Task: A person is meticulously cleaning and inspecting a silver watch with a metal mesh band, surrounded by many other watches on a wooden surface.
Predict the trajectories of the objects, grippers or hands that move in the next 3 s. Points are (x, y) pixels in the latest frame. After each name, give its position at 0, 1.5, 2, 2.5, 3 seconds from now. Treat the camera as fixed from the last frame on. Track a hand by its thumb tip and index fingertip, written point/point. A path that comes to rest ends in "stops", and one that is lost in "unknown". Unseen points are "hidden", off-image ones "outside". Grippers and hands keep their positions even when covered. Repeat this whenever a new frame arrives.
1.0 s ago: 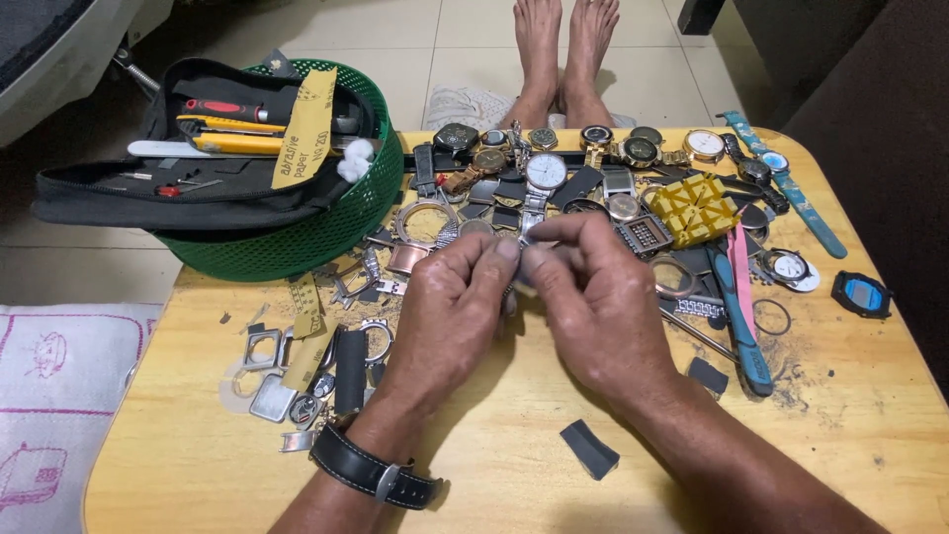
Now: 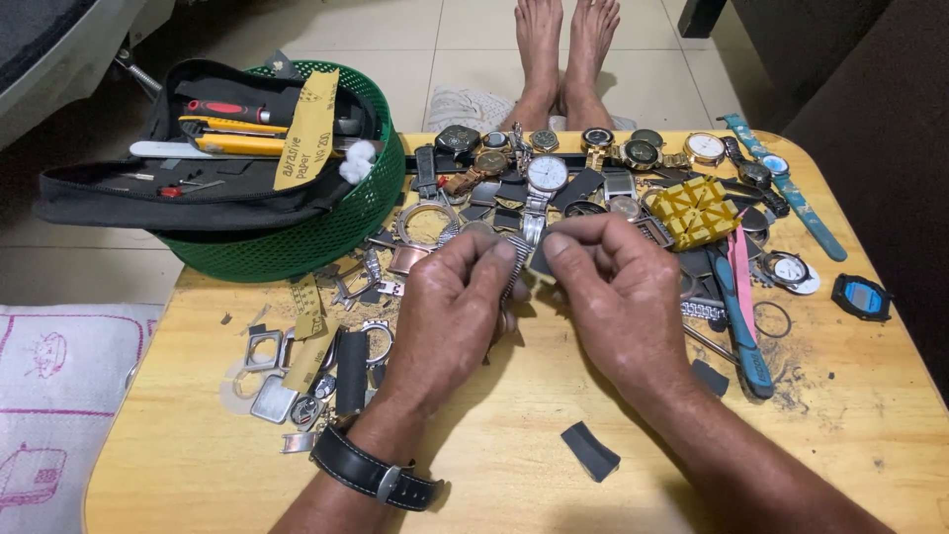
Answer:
silver watch with metal mesh band: (516, 263) (527, 276) (526, 276) (533, 266) (539, 270)
small folded piece of sandpaper: (541, 258) (534, 270) (529, 279) (553, 256) (552, 258)
left hand: (507, 255)/(523, 268) (519, 285)/(543, 254) (526, 285)/(550, 256) (536, 284)/(542, 270) (527, 285)/(544, 265)
right hand: (553, 253)/(551, 241) (548, 260)/(556, 228) (543, 268)/(549, 238) (565, 250)/(560, 239) (558, 251)/(570, 213)

